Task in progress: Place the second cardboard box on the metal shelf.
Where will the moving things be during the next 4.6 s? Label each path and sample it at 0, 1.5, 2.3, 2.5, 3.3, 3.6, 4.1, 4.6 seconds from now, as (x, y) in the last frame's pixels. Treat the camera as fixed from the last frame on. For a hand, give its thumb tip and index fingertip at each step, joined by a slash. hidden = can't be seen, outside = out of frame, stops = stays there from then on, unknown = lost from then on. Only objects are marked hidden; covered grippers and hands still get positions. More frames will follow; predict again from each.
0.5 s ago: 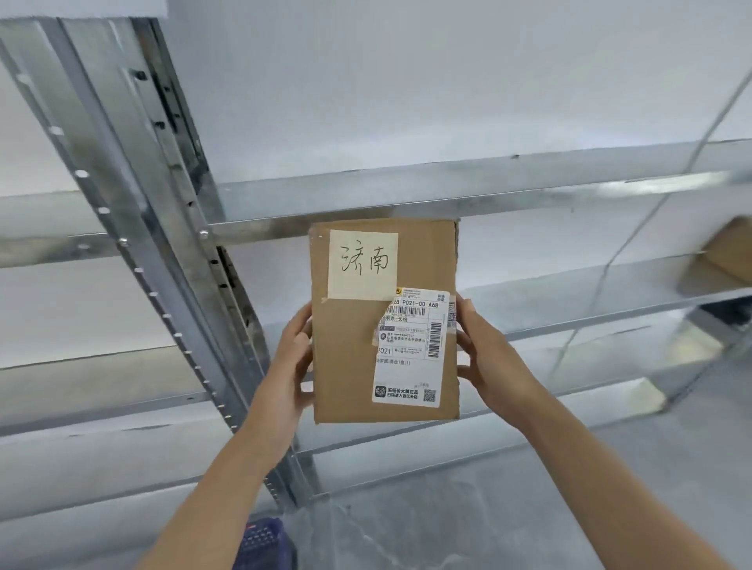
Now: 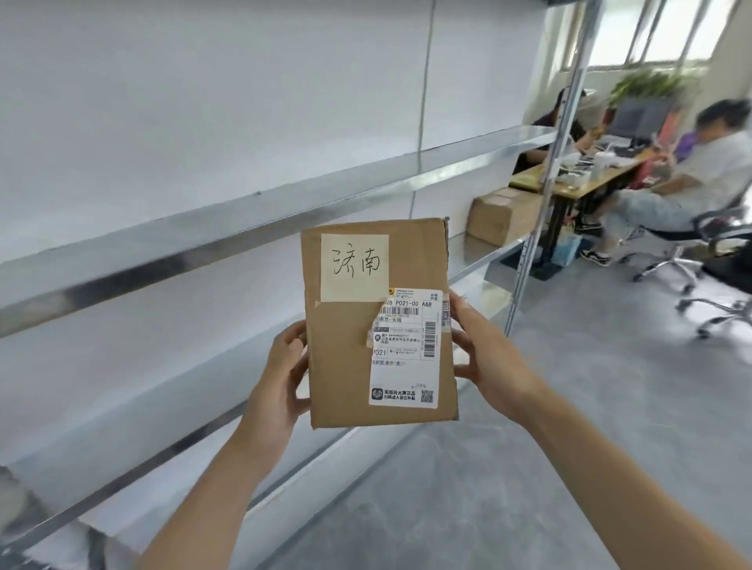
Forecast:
brown cardboard box with a 济南 sticky note and shipping label: (380, 323) (619, 191) (636, 166) (632, 153) (572, 86) (555, 101) (544, 110) (547, 107)
left hand: (300, 341)/(321, 323) (564, 205)/(581, 198) (604, 168)/(602, 166) (597, 155)/(599, 153) (540, 71)/(544, 75) (525, 78)/(539, 82) (514, 88)/(522, 94) (517, 91)/(533, 91)
right hand: (454, 289)/(424, 279) (695, 163)/(664, 165) (686, 128)/(654, 142) (676, 119)/(646, 133) (599, 86)/(599, 72) (574, 92)/(571, 90) (559, 103)/(569, 93) (559, 102)/(564, 93)

